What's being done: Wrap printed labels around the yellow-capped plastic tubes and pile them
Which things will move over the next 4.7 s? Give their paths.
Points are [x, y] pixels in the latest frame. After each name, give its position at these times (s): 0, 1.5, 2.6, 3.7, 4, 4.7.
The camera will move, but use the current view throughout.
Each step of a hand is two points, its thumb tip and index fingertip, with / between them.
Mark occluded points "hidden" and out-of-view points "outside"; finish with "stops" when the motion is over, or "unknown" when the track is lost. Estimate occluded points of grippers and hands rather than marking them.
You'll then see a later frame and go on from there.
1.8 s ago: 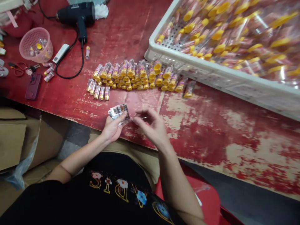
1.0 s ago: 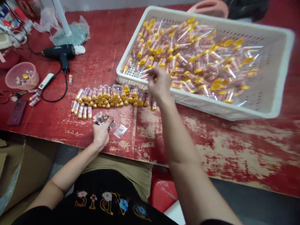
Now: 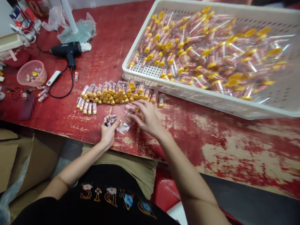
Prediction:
stack of printed labels: [110, 121] [116, 123] [104, 127] [108, 127] [108, 129] [111, 127]
yellow-capped plastic tube: [133, 112] [136, 133] [115, 129] [100, 110] stops
yellow-capped plastic tube: hidden hidden hidden [127, 130] [131, 131] [137, 132]
left hand: [121, 119]/[116, 117] [127, 122]/[122, 122] [116, 128]/[113, 125] [116, 125]/[114, 123] [120, 126]/[116, 123] [125, 122]/[118, 128]
right hand: [126, 120]/[127, 108] [137, 140]/[139, 132] [122, 134]/[121, 130] [117, 129]/[121, 129] [122, 130]/[124, 128] [125, 129]/[127, 130]

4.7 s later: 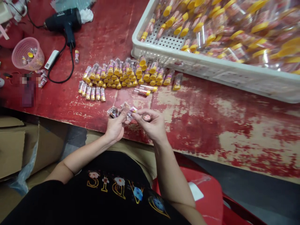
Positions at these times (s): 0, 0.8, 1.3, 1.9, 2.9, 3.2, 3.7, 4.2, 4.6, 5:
yellow-capped plastic tube: [146, 117] [140, 121] [133, 114] [123, 111] [109, 93] stops
yellow-capped plastic tube: [142, 92] [142, 92] [142, 92] [142, 92] [142, 92] [142, 94] [140, 111] [140, 116] [142, 121] [138, 118]
left hand: [133, 106]/[124, 113] [133, 109]/[126, 112] [133, 113]/[128, 117] [124, 111]/[122, 113] [117, 107]/[119, 106] [122, 105]/[121, 106] [124, 105]/[121, 107] [123, 101]/[120, 106] [130, 105]/[125, 108] [135, 111]/[130, 112]
right hand: [132, 114]/[134, 115] [139, 128]/[139, 111] [138, 124]/[139, 114] [130, 119]/[130, 113] [144, 101]/[142, 99] [144, 95]/[144, 93] [127, 110]/[129, 111] [138, 118]/[135, 110] [136, 123]/[138, 109] [138, 123]/[144, 108]

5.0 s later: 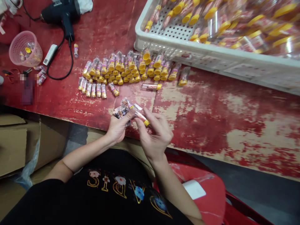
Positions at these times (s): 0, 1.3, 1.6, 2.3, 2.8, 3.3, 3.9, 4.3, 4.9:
stack of printed labels: [120, 111] [107, 112] [108, 111] [111, 110] [115, 113] [116, 112] [118, 112] [121, 114] [114, 116]
yellow-capped plastic tube: [141, 116] [111, 90] [113, 89] stops
yellow-capped plastic tube: [152, 87] [152, 87] [147, 91] [139, 110] [144, 112] [150, 125] [144, 118] [139, 112] [122, 108]
left hand: [137, 109]/[131, 110] [110, 108]/[113, 105] [115, 108]/[114, 107] [126, 105]/[121, 105] [131, 107]/[127, 113] [129, 101]/[123, 113] [136, 107]/[127, 117] [141, 115]/[134, 110] [132, 115]/[126, 111]
right hand: [140, 121]/[147, 106] [114, 92]/[112, 88] [150, 94]/[149, 91] [128, 109]/[131, 106] [131, 111]/[134, 112] [142, 125]/[149, 116] [143, 129]/[152, 115] [145, 123]/[146, 114] [136, 118]/[135, 114]

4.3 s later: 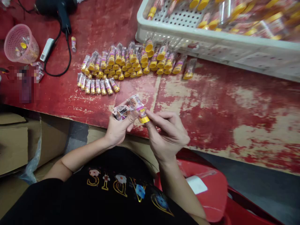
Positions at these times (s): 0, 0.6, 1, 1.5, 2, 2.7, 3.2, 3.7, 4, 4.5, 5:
stack of printed labels: [121, 111] [114, 113] [95, 110] [88, 102] [90, 104] [109, 108] [116, 113] [116, 106] [117, 103] [122, 104] [116, 105]
yellow-capped plastic tube: [140, 110] [127, 106] [100, 89] [100, 96] [101, 88] [99, 86] stops
yellow-capped plastic tube: hidden hidden hidden hidden hidden hidden hidden outside [146, 92] [146, 102] [143, 115]
left hand: [142, 113]/[134, 106] [133, 112]/[127, 109] [98, 99]/[102, 99] [98, 95]/[94, 89] [92, 95]/[93, 92] [117, 104]/[114, 104] [127, 110]/[122, 109] [128, 102]/[123, 103] [133, 101]/[125, 102] [136, 99]/[129, 101] [128, 99]/[123, 101]
right hand: [146, 120]/[148, 111] [137, 116]/[136, 111] [107, 93]/[106, 91] [106, 100]/[103, 97] [106, 91]/[104, 89] [152, 89]/[150, 90] outside outside [151, 93]/[144, 89] [134, 105]/[137, 102] [149, 113]/[147, 104]

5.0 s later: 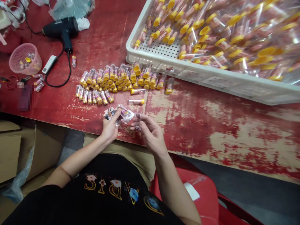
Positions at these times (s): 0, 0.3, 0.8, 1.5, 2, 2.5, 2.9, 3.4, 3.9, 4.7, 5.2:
stack of printed labels: [112, 114] [108, 116] [95, 120] [86, 116] [82, 117] [89, 114] [106, 111] [113, 115] [117, 117] [126, 123] [120, 120]
yellow-capped plastic tube: [136, 124] [145, 115] [103, 72] [99, 65] [100, 71] [110, 64] stops
yellow-capped plastic tube: [136, 102] [136, 102] [136, 102] [136, 102] [136, 102] [137, 99] [137, 97] [139, 121] [146, 130] [140, 125] [132, 122]
left hand: [122, 109]/[118, 111] [115, 111]/[111, 112] [100, 115]/[99, 117] [89, 110]/[90, 113] [84, 111]/[86, 114] [93, 108]/[93, 110] [114, 106]/[111, 107] [124, 107]/[120, 111] [131, 112]/[126, 114] [143, 131]/[135, 124] [135, 124]/[129, 121]
right hand: [140, 122]/[138, 114] [145, 113]/[143, 109] [95, 70]/[99, 73] [102, 66]/[94, 64] [104, 73]/[99, 72] [134, 103]/[133, 105] [139, 97]/[141, 94] [137, 116]/[132, 117] [141, 131]/[145, 126] [144, 135]/[147, 129] [138, 129]/[139, 123]

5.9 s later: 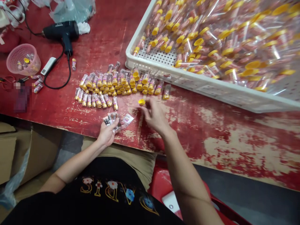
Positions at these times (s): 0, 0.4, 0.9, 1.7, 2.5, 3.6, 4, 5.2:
stack of printed labels: [112, 119] [118, 121] [117, 123] [115, 125] [119, 127] [117, 123] [115, 117] [117, 118]
yellow-capped plastic tube: [143, 103] [143, 123] [138, 127] [147, 132] [130, 126] [122, 101] stops
left hand: [121, 119]/[118, 118] [128, 117]/[123, 116] [129, 120]/[125, 121] [128, 118]/[122, 122] [134, 126]/[126, 132] [127, 117]/[121, 118] [124, 111]/[121, 111] [132, 113]/[123, 115]
right hand: [140, 108]/[139, 106] [131, 121]/[134, 124] [129, 127]/[132, 129] [139, 133]/[149, 128] [136, 133]/[136, 128] [129, 114]/[128, 116] [182, 55]/[188, 58] [152, 45]/[151, 51]

